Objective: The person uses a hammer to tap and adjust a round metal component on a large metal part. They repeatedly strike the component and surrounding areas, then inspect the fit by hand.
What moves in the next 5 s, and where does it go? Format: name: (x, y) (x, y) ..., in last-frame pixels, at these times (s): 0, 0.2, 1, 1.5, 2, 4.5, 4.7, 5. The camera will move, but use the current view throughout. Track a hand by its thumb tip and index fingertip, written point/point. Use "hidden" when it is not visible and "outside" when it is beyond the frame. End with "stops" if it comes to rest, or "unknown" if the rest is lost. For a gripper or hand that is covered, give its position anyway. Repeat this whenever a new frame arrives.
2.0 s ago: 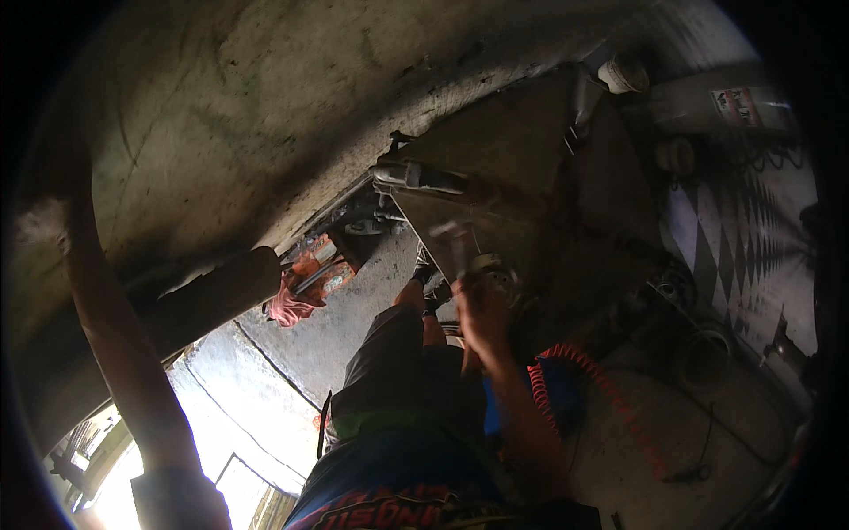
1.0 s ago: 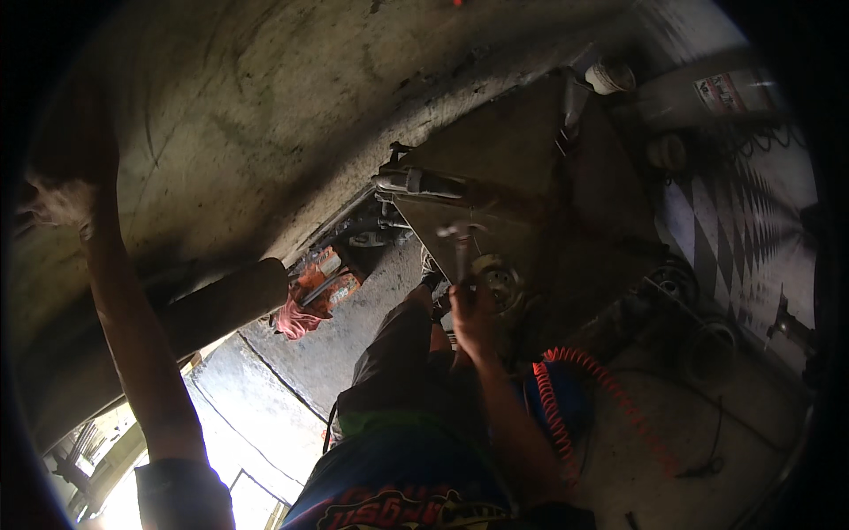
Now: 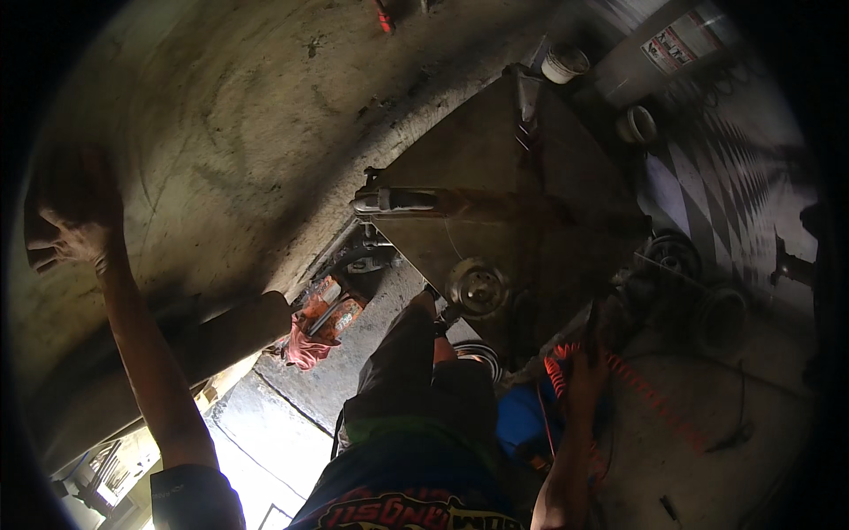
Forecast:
claw hammer with wooden handle: (589, 338) (586, 336) (507, 245) (487, 246) (488, 243) (571, 335) stops
left hand: (99, 146)/(52, 166) (94, 141)/(63, 146) (84, 164)/(61, 184) (77, 164)/(66, 199) (84, 159)/(61, 191) unknown
right hand: (579, 350)/(583, 338) (574, 342)/(572, 338) (501, 247)/(498, 253) (487, 250)/(480, 258) (481, 249)/(476, 255) (561, 348)/(565, 344) stops

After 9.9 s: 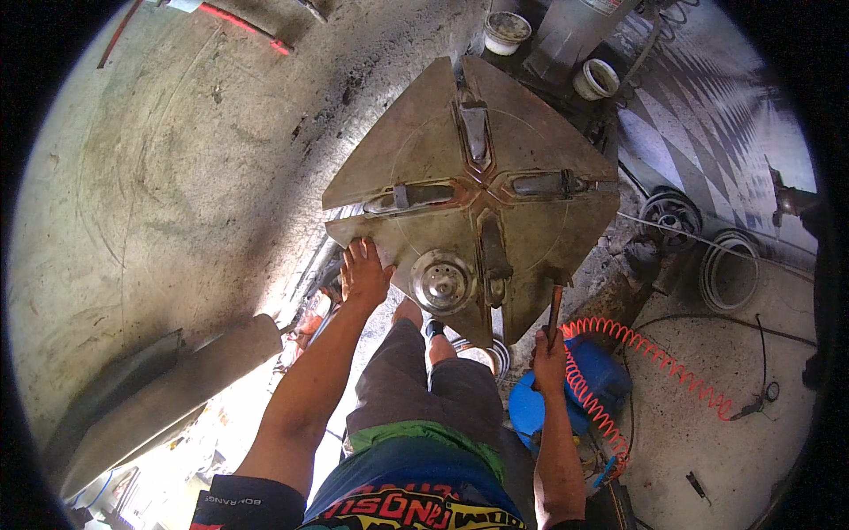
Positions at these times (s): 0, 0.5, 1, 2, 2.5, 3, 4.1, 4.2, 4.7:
claw hammer with wooden handle: (553, 319) (553, 319) (555, 318) (560, 318) (561, 315) (562, 310) (489, 234) (503, 234) (501, 233)
right hand: (541, 333)/(541, 338) (541, 333)/(541, 337) (542, 332)/(547, 335) (550, 331)/(551, 334) (551, 331)/(554, 332) (551, 325)/(553, 328) (482, 239)/(479, 248) stops

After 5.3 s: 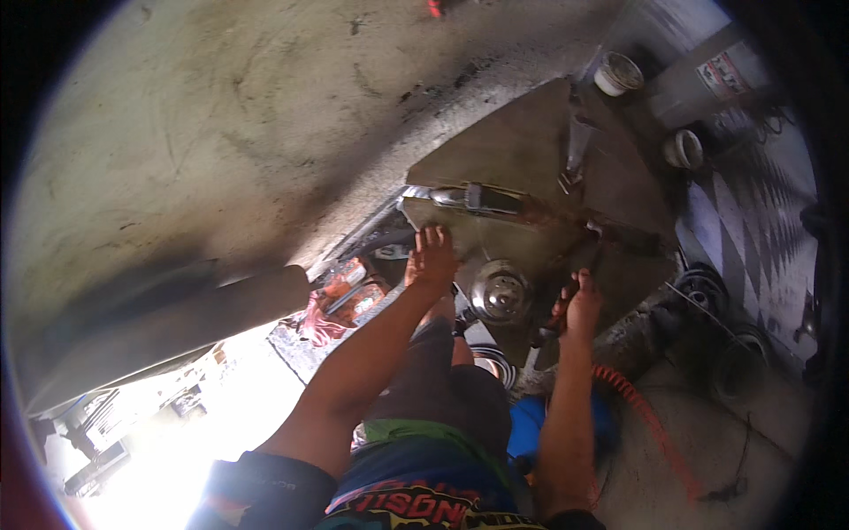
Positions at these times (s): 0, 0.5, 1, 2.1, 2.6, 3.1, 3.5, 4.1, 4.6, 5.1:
claw hammer with wooden handle: (588, 266) (550, 255) (554, 258) (565, 261) (559, 263) (565, 260) (549, 260) hidden hidden hidden
left hand: (456, 266)/(439, 226) (456, 266)/(439, 227) (456, 266)/(440, 227) (455, 266)/(439, 227) (457, 264)/(439, 225) (459, 264)/(442, 225) (460, 264)/(444, 225) (471, 252)/(467, 237) (493, 232)/(489, 214) (463, 257)/(459, 236)
right hand: (579, 270)/(570, 272) (555, 264)/(549, 270) (551, 265)/(547, 270) (557, 265)/(551, 272) (556, 264)/(549, 274) (552, 266)/(546, 273) (547, 262)/(542, 271) (612, 279)/(606, 272) (596, 240)/(592, 236) (644, 317)/(639, 309)

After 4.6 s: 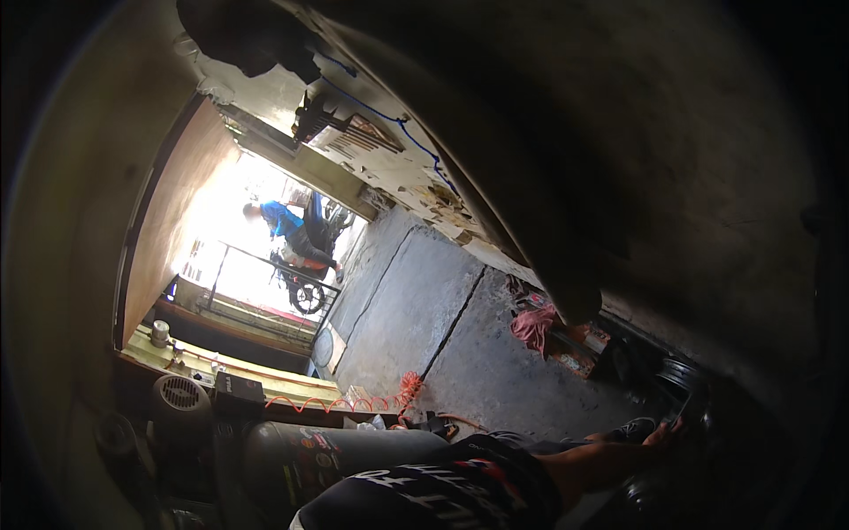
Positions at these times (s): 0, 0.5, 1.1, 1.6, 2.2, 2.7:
left hand: (674, 450)/(688, 439) (651, 437)/(667, 426) (653, 447)/(680, 419) (653, 444)/(681, 417) (616, 370)/(628, 350) (606, 379)/(610, 369)
right hand: outside/(685, 529) outside outside outside outside outside

